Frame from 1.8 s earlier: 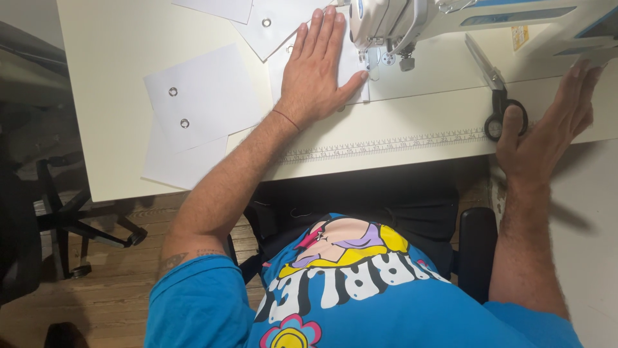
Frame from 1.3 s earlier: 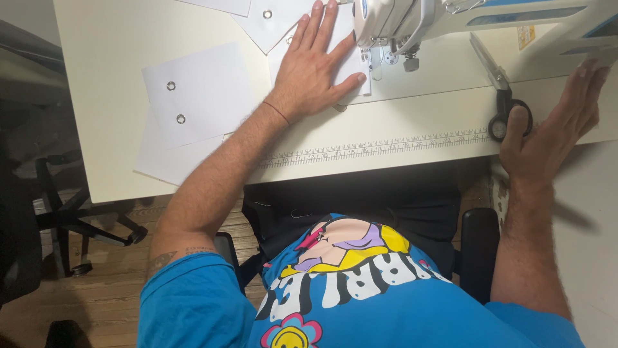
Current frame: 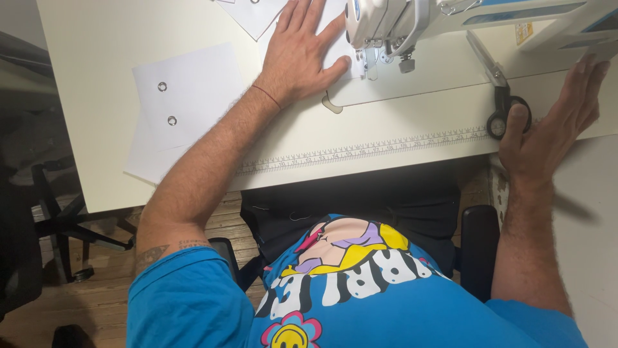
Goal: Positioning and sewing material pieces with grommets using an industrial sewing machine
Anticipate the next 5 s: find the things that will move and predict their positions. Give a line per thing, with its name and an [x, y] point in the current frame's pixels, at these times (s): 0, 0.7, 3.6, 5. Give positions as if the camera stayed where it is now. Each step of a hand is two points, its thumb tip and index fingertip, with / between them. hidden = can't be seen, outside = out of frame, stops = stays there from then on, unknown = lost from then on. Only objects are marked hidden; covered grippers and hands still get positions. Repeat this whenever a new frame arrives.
white fabric square with two grommets: [314, 37] [309, 30] [264, 10] [249, 56]
white fabric square with two grommets: [189, 96] [189, 96] [189, 96] [325, 152]
left hand: [346, 54]/[348, 11] [345, 46]/[344, 3] [304, 5]/outside [280, 135]/[282, 125]
right hand: [519, 105]/[580, 66] [518, 106]/[581, 65] [496, 133]/[539, 116] [332, 117]/[325, 113]

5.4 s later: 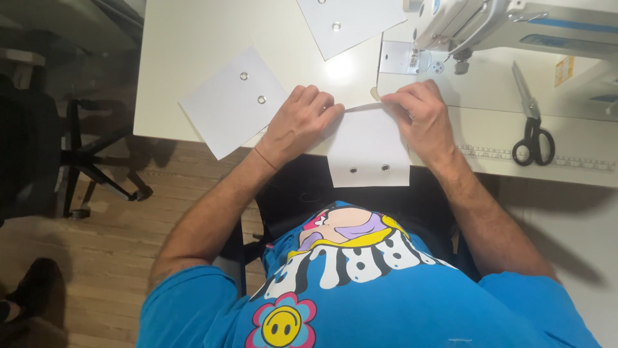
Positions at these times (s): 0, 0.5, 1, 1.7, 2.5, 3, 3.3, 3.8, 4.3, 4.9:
white fabric square with two grommets: [368, 145] [370, 144] [362, 142] [359, 143] [359, 142] [349, 139] [341, 137] [331, 135] [326, 127] [327, 123]
left hand: [335, 114]/[337, 109] [337, 118]/[337, 114] [346, 104]/[358, 94] [350, 114]/[353, 101] [347, 112]/[354, 92] [342, 105]/[354, 95] [338, 102]/[351, 94] [361, 122]/[357, 106] [372, 113]/[365, 94] [370, 114]/[368, 83]
right hand: [391, 102]/[385, 100] [394, 99]/[385, 99] [381, 98]/[382, 82] [383, 104]/[377, 102] [387, 110]/[381, 101] [396, 112]/[387, 109] [395, 122]/[382, 115] [378, 145]/[377, 142] [368, 171]/[367, 145] [362, 189]/[373, 142]

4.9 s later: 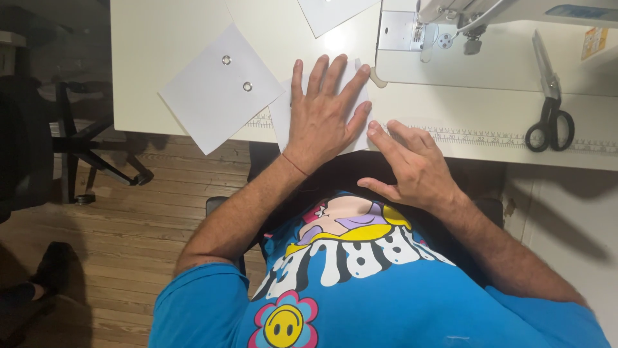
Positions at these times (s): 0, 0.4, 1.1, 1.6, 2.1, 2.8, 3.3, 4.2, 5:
white fabric square with two grommets: [321, 111] [322, 113] [335, 127] [368, 104] [370, 95] [371, 75] [370, 77] [369, 76] [373, 72]
left hand: [368, 102]/[365, 67] [371, 104]/[366, 70] [389, 131]/[384, 94] [419, 117]/[420, 82] [416, 106]/[421, 63] [419, 82]/[423, 38] [420, 83]/[424, 38] [416, 99]/[423, 74] [419, 97]/[424, 69]
right hand: [360, 183]/[371, 133] [358, 187]/[372, 134] [371, 205]/[386, 155] [393, 190]/[414, 144] [389, 178]/[419, 131] [385, 159]/[420, 107] [380, 163]/[417, 109] [389, 166]/[424, 114] [534, 107]/[600, 85]

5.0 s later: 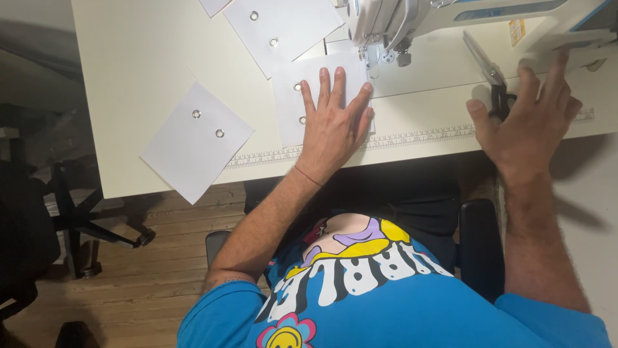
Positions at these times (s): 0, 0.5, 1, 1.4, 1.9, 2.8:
white fabric square with two grommets: [323, 99] [323, 96] [322, 85] [321, 76] [319, 65] [316, 50]
left hand: [370, 112]/[367, 87] [369, 108]/[341, 66] [367, 99]/[338, 56] [365, 90]/[338, 47] [362, 80]/[337, 36] [359, 65]/[346, 25]
right hand: [471, 99]/[523, 69] [491, 102]/[531, 66] [507, 95]/[550, 58] stops

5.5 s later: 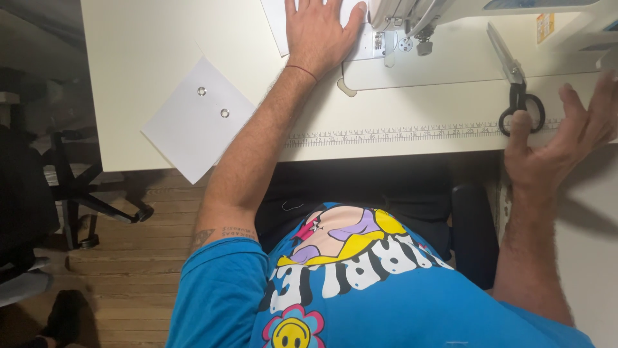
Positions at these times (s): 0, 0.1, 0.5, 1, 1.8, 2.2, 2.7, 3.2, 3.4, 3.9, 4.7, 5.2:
white fabric square with two grommets: hidden hidden [244, 9] [253, 24] [253, 24] [261, 3] [235, 30] [235, 30] [235, 30] [235, 30] [235, 30] hidden
white fabric square with two grommets: [317, 15] [311, 13] [290, 6] [300, 69] [300, 69] [306, 51] [292, 45] stops
white fabric square with two grommets: [201, 120] [201, 120] [201, 120] [201, 120] [355, 186] [325, 185] [319, 193] [313, 203] [334, 159] [331, 117] [311, 120] [319, 111]
right hand: [519, 112]/[560, 89] [511, 115]/[552, 89] [521, 129]/[556, 110] [429, 161]/[450, 140] [359, 163]/[367, 102] [391, 120]/[391, 110] [353, 196]/[374, 182] [340, 193]/[332, 192] [368, 140]/[367, 125] [371, 91]/[371, 86] [355, 137]/[351, 146] [362, 148]/[368, 147]

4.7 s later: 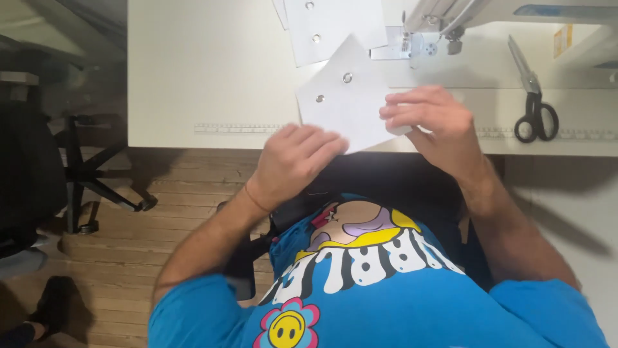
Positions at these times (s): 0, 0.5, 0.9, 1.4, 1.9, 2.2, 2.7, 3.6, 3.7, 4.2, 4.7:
white fabric square with two grommets: [352, 97] [353, 94] [351, 92] [354, 121] [369, 142] [360, 137] [359, 129] [358, 129] [355, 129] [349, 125] [346, 122]
left hand: [346, 152]/[352, 143] [339, 150]/[337, 146] [339, 144]/[336, 144] [335, 124]/[329, 113] [363, 115]/[359, 73] [344, 96]/[345, 89] [337, 91]/[345, 88] [338, 126]/[336, 97] [349, 132]/[331, 103] [371, 125]/[368, 82] [393, 123]/[378, 85]
right hand: [390, 119]/[387, 126] [390, 136]/[395, 135] [394, 130]/[398, 130] [406, 97]/[402, 87] [376, 113]/[366, 95] [383, 99]/[382, 81] [397, 94]/[388, 95] [394, 115]/[390, 102] [395, 119]/[390, 107] [399, 154]/[394, 133] [396, 176]/[402, 145]

